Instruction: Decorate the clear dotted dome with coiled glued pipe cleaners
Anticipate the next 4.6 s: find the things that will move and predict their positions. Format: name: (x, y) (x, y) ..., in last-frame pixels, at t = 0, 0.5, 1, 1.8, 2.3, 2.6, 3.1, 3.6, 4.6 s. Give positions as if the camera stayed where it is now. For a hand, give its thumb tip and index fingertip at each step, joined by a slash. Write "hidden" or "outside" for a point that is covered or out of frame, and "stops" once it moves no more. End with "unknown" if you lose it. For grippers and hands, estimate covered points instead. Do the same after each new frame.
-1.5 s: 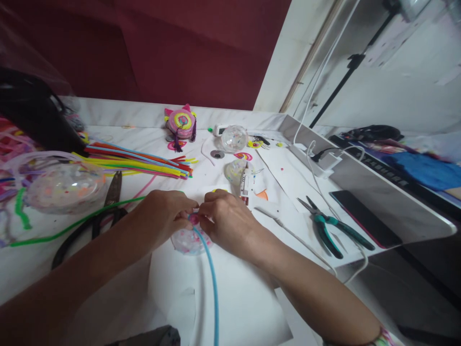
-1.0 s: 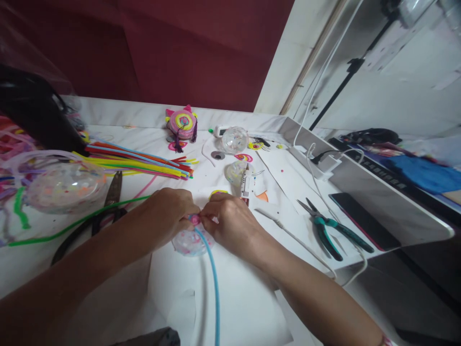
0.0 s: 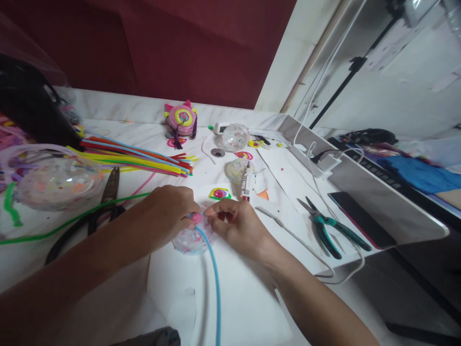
light blue pipe cleaner: (217, 277) (218, 278) (217, 279) (218, 278) (219, 278) (220, 278) (224, 282) (207, 221) (201, 223)
left hand: (188, 217)/(180, 225) (190, 215)/(183, 223) (190, 216)/(184, 222) (187, 218)/(184, 225) (190, 216)/(184, 225) (187, 218)/(185, 225) (187, 214)/(186, 222) (183, 216)/(181, 225) (189, 216)/(189, 221)
right hand: (214, 223)/(202, 223) (210, 223)/(200, 227) (209, 225)/(208, 238) (206, 216)/(207, 215) (203, 215)/(208, 214) (201, 223)/(205, 214) (206, 249)/(211, 237) (205, 225)/(203, 222) (209, 221)/(204, 220)

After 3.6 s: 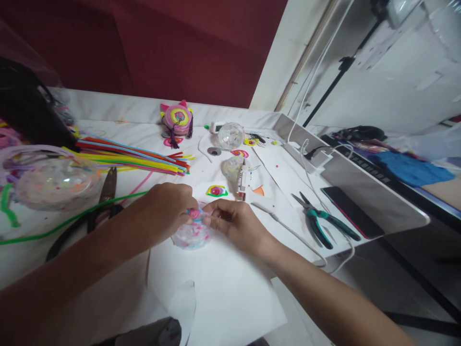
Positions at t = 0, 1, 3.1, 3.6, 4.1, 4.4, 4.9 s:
light blue pipe cleaner: (205, 217) (199, 219) (248, 174) (249, 171) (244, 169) stops
right hand: (203, 220)/(201, 217) (206, 217)/(201, 216) (208, 202)/(200, 207) stops

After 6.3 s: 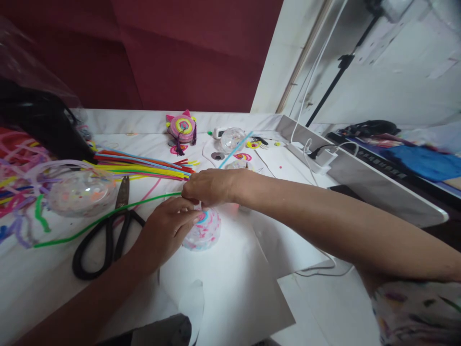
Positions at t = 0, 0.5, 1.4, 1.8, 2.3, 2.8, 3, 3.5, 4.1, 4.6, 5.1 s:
clear dome with pink dots: (202, 229) (202, 229) (204, 229) (205, 228) (207, 227) (207, 225) (209, 224) (211, 223) (208, 222) stops
light blue pipe cleaner: (223, 166) (225, 166) (220, 163) (219, 161) (226, 165) (222, 177) (230, 177) (227, 174) (226, 178) (224, 178) (249, 230)
white hot glue gun: (246, 207) (246, 207) (246, 207) (246, 207) (246, 207) (246, 207) (246, 207) (249, 186) (249, 186) (276, 183) (312, 193)
yellowish glue-covered plastic dome: (234, 166) (234, 166) (234, 166) (234, 166) (234, 166) (234, 166) (234, 166) (234, 166) (234, 166) (250, 192) (245, 188)
left hand: (199, 214)/(202, 215) (198, 214)/(205, 213) (194, 213)/(207, 217) (191, 220)/(210, 218) (202, 232)/(210, 222) (202, 233)/(213, 222) (198, 233)/(220, 216) (195, 234)/(219, 216) (197, 232)/(212, 222) (199, 233)/(211, 221) (198, 236)/(211, 224)

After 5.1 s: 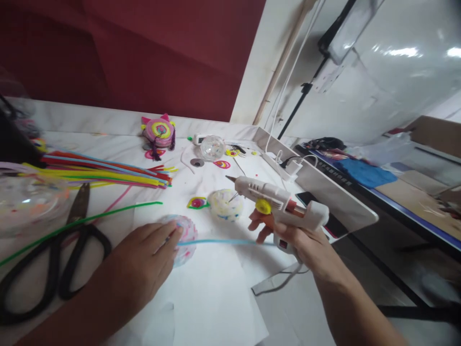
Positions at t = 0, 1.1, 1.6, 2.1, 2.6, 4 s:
light blue pipe cleaner: (225, 242) (217, 210) (223, 211) (229, 213) (229, 211) (212, 197)
white hot glue gun: (279, 205) (227, 215) (229, 215) (233, 217) (233, 221) (219, 205)
left hand: (170, 253)/(186, 238) (163, 242)/(174, 242) (158, 241)/(173, 242) (162, 242)/(173, 242) (162, 241)/(173, 243) (163, 244)/(173, 237)
right hand: (266, 221)/(254, 219) (226, 232)/(219, 247) (227, 231)/(222, 251) (232, 235)/(229, 259) (230, 240)/(229, 261) (218, 217)/(220, 241)

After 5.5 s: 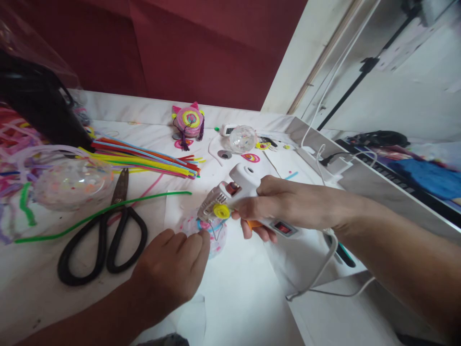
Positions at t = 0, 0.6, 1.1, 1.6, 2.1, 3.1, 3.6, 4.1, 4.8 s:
light blue pipe cleaner: (238, 213) (225, 227) (241, 225) (271, 209) (263, 205) (268, 207) (267, 205) (264, 203) (262, 206)
white hot glue gun: (238, 195) (233, 197) (250, 193) (278, 215) (288, 226) (272, 222) (274, 219) (274, 220) (289, 237)
left hand: (203, 237)/(207, 233) (199, 239)/(207, 233) (202, 239)/(208, 233) (202, 230)/(207, 228) (207, 230)/(211, 228) (205, 224)/(205, 229) (205, 224)/(208, 224) (207, 223)/(207, 229) (203, 219)/(206, 226)
right hand: (228, 218)/(262, 239) (226, 222)/(248, 246) (244, 215)/(256, 245) (277, 233)/(272, 259) (288, 247)/(280, 276) (271, 244)/(272, 273) (273, 241)/(273, 267) (273, 241)/(272, 270) (286, 260)/(274, 283)

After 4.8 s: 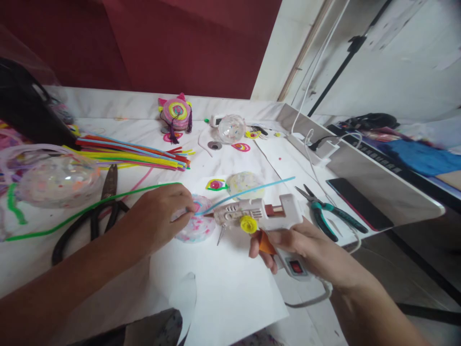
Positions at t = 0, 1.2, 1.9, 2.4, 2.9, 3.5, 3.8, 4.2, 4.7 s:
light blue pipe cleaner: (246, 191) (239, 184) (239, 181) (238, 181) (237, 180) (236, 182) (237, 182) (242, 186) (243, 188)
white hot glue gun: (268, 216) (241, 253) (239, 249) (234, 253) (243, 247) (233, 253) stops
right hand: (264, 237)/(255, 258) (250, 272)/(237, 262) (249, 268)/(238, 263) (242, 271)/(230, 261) (250, 267)/(243, 263) (242, 272)/(231, 267) (238, 273)/(226, 266) stops

